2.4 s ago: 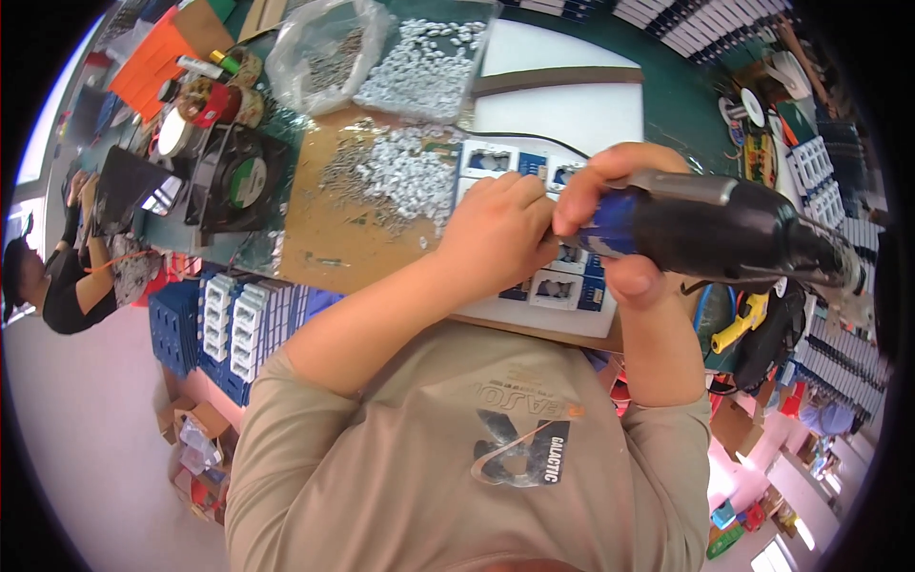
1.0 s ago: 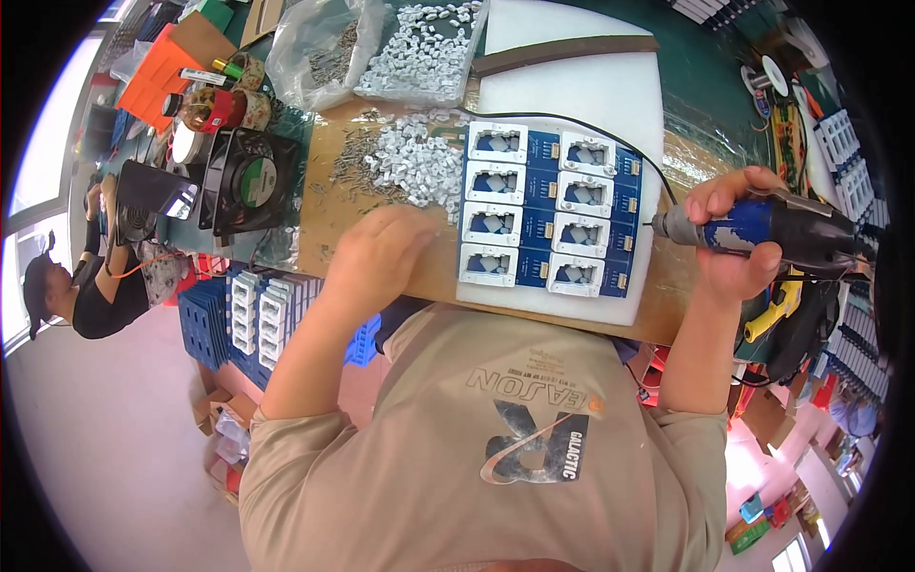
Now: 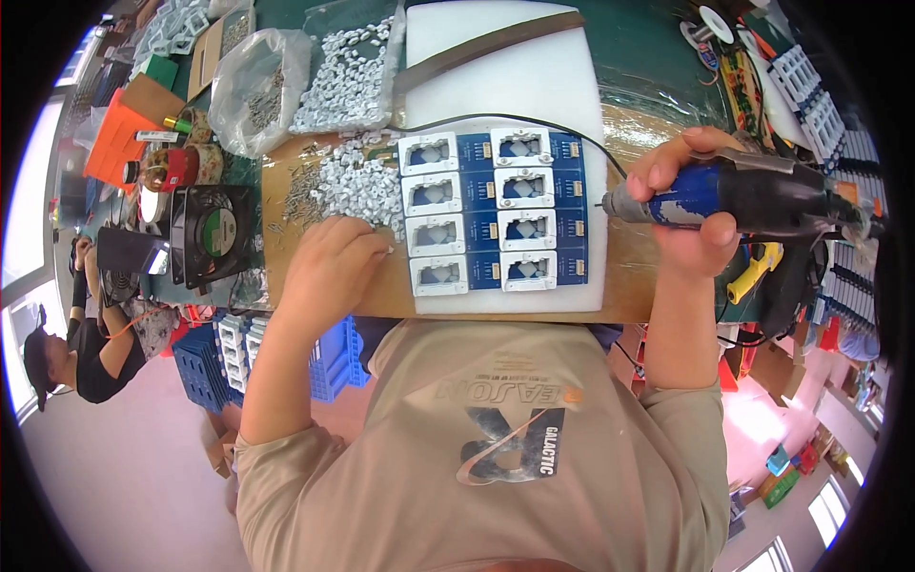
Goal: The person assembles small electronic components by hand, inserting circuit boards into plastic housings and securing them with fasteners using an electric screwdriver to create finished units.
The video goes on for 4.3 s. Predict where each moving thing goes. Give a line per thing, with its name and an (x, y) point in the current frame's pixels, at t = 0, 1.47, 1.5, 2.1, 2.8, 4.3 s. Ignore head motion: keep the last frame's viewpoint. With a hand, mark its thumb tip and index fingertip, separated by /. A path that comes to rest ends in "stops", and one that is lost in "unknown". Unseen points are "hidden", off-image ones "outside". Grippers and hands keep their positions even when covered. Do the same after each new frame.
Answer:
blue and black electric screwdriver: (732, 199) (741, 201) (742, 201) (747, 194) (746, 208) (706, 179)
left hand: (379, 255)/(382, 244) (536, 208)/(531, 202) (536, 207)/(531, 202) (543, 209)/(539, 199) (544, 211)/(540, 201) (548, 207)/(542, 193)
right hand: (725, 257)/(682, 121) (731, 301)/(642, 93) (728, 281)/(635, 88) (723, 258)/(640, 87) (713, 339)/(649, 117) (674, 251)/(606, 86)

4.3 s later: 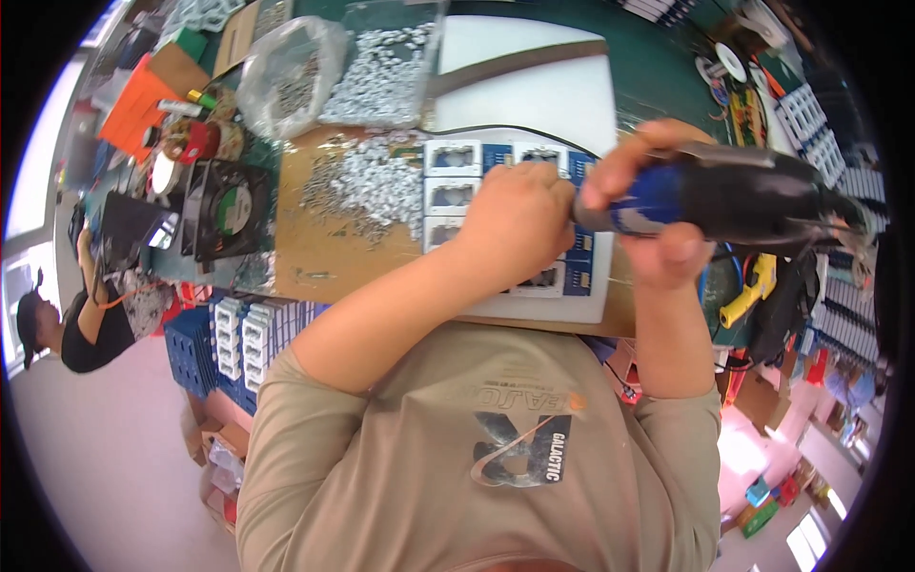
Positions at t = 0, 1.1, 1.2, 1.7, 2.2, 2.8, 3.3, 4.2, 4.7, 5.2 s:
blue and black electric screwdriver: (712, 200) (728, 205) (727, 206) (724, 205) (723, 205) (722, 206) (721, 207) (730, 211) (734, 223) (736, 268)
left hand: (559, 222)/(555, 208) (391, 249)/(388, 244) (386, 245)/(384, 238) (414, 261)/(419, 240) (415, 268)/(418, 250) (387, 259)/(386, 249) (367, 258)/(369, 248) (394, 264)/(390, 256) (386, 263)/(387, 253) (532, 239)/(535, 224)
right hand: (683, 258)/(630, 113) (732, 231)/(701, 142) (734, 233)/(702, 143) (723, 234)/(697, 145) (726, 238)/(697, 143) (723, 237)/(697, 143) (725, 236)/(697, 143) (736, 246)/(707, 146) (726, 256)/(701, 149) (738, 378)/(708, 193)

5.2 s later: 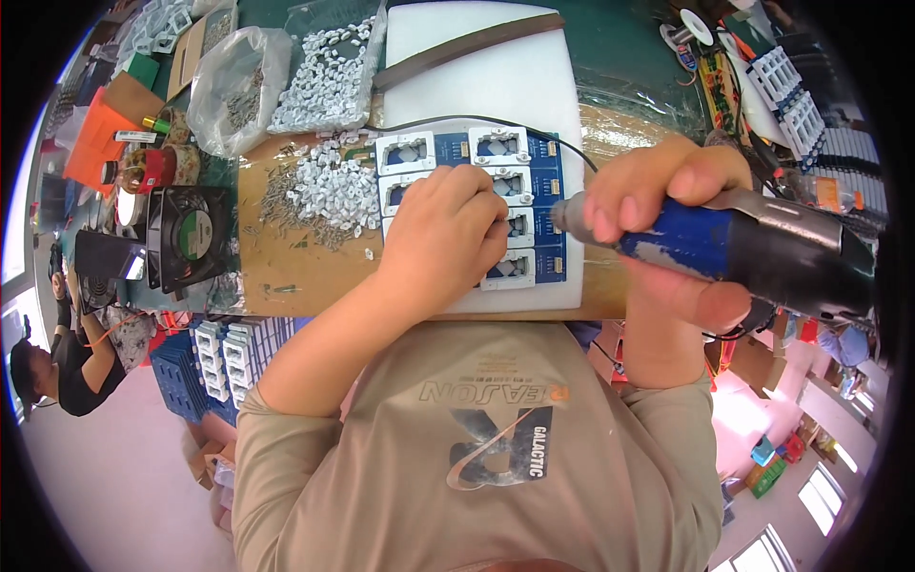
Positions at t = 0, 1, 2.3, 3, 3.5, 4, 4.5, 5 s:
blue and black electric screwdriver: (722, 247) (662, 222) (699, 196) (700, 205) (699, 207) (703, 205) (735, 253) (711, 294)
left hand: (498, 228)/(499, 212) (508, 219)/(505, 209) (351, 245)/(348, 237) (363, 266)/(364, 254) (366, 263)/(364, 255) (367, 260)/(365, 251) (397, 265)/(395, 247) (530, 252)/(526, 239)
right hand: (730, 368)/(683, 164) (579, 329)/(546, 146) (720, 251)/(670, 133) (717, 276)/(676, 140) (720, 271)/(678, 141) (717, 259)/(671, 137) (759, 355)/(730, 189) (696, 418)/(678, 222)

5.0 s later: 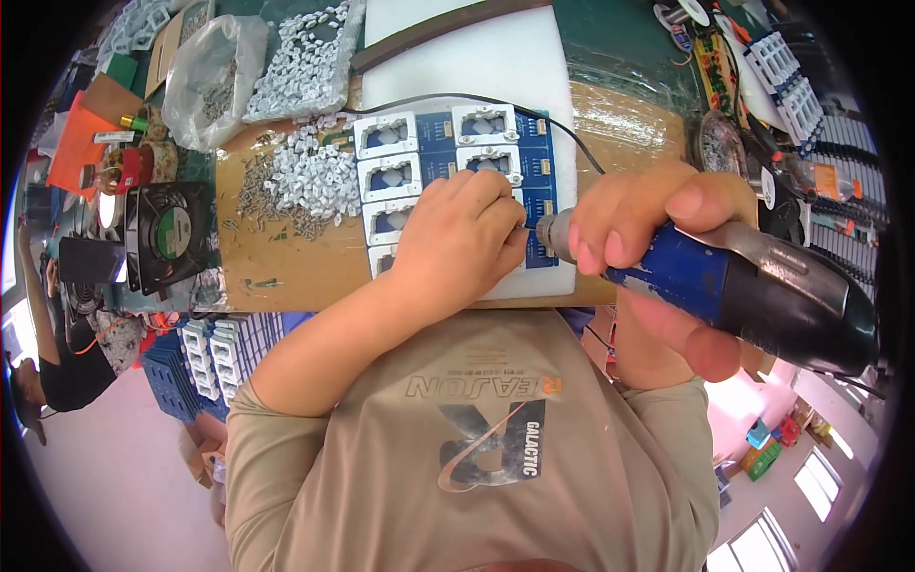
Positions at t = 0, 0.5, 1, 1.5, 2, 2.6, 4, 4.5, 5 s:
blue and black electric screwdriver: (719, 283) (705, 292) (685, 281) (716, 225) (705, 203) (703, 196) (703, 200) (704, 204) (699, 193)
left hand: (518, 236)/(514, 223) (519, 229)/(514, 221) (520, 232)/(516, 224) (373, 216)/(370, 202) (348, 250)/(341, 237) (354, 236)/(352, 221) (312, 244)/(306, 238) (298, 240)/(292, 232) (323, 263)/(321, 253)
right hand: (700, 415)/(684, 203) (652, 417)/(627, 213) (612, 409)/(581, 218) (722, 321)/(705, 144) (714, 275)/(677, 130) (702, 268)/(667, 126) (714, 268)/(674, 131) (713, 263)/(670, 132) (723, 255)/(671, 124)

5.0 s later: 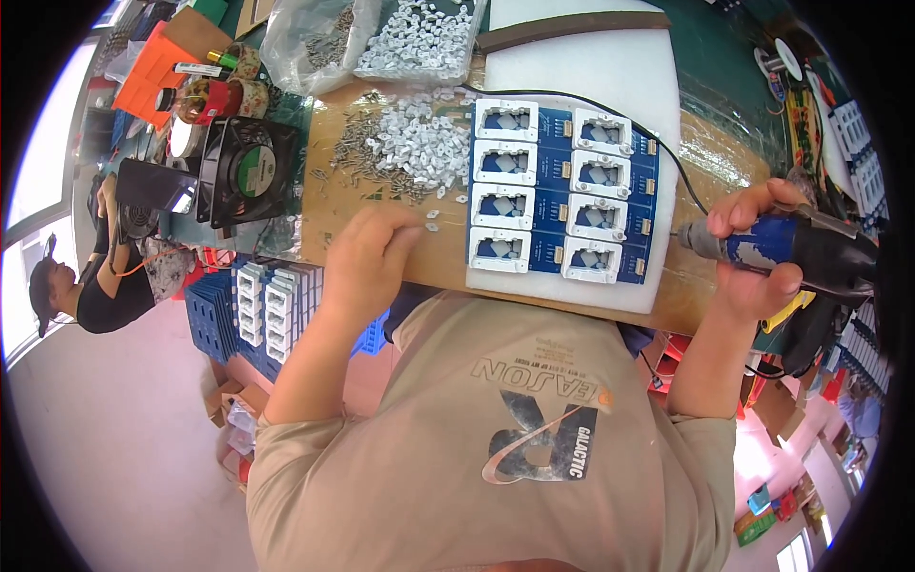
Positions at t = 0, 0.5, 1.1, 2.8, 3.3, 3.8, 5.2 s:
blue and black electric screwdriver: (783, 246) (790, 252) (796, 331) (723, 313) (794, 261) (791, 255) (786, 262)
left hand: (412, 232)/(412, 222) (427, 238)/(427, 227) (535, 246)/(540, 235) (580, 242)/(576, 228) (462, 212)/(463, 200) (396, 215)/(390, 206) (425, 216)/(418, 214)
right hand: (793, 308)/(769, 175) (800, 324)/(779, 180) (776, 438)/(802, 281) (698, 437)/(686, 191) (796, 322)/(794, 187) (802, 319)/(790, 188) (783, 335)/(782, 190)

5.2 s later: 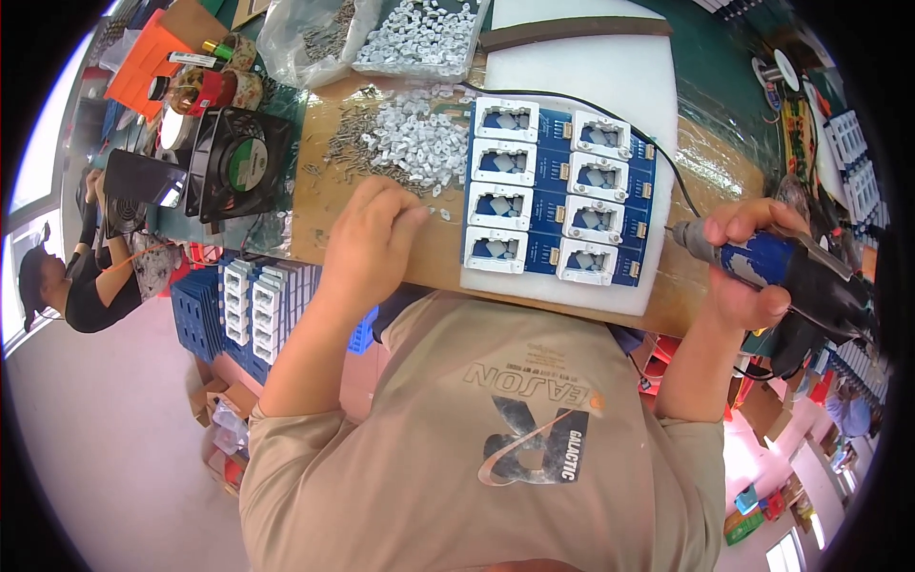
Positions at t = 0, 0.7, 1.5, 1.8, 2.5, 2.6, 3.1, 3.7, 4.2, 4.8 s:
blue and black electric screwdriver: (781, 267) (784, 270) (790, 333) (772, 360) (762, 360) (759, 354) (740, 356) (793, 286) (779, 273) (774, 280)
left hand: (419, 214)/(412, 212) (422, 209)/(416, 209) (531, 250)/(537, 239) (586, 254)/(587, 245) (588, 255)/(591, 244) (588, 256)/(591, 245) (594, 262)/(598, 247) (440, 196)/(434, 192) (422, 202)/(415, 196) (434, 221)/(435, 215)
right hand: (778, 339)/(778, 198) (774, 345)/(776, 201) (770, 452)/(801, 286) (724, 467)/(771, 284) (710, 470)/(739, 282) (700, 471)/(724, 279) (660, 451)/(680, 280) (797, 361)/(800, 214) (778, 332)/(772, 200) (767, 352)/(771, 208)

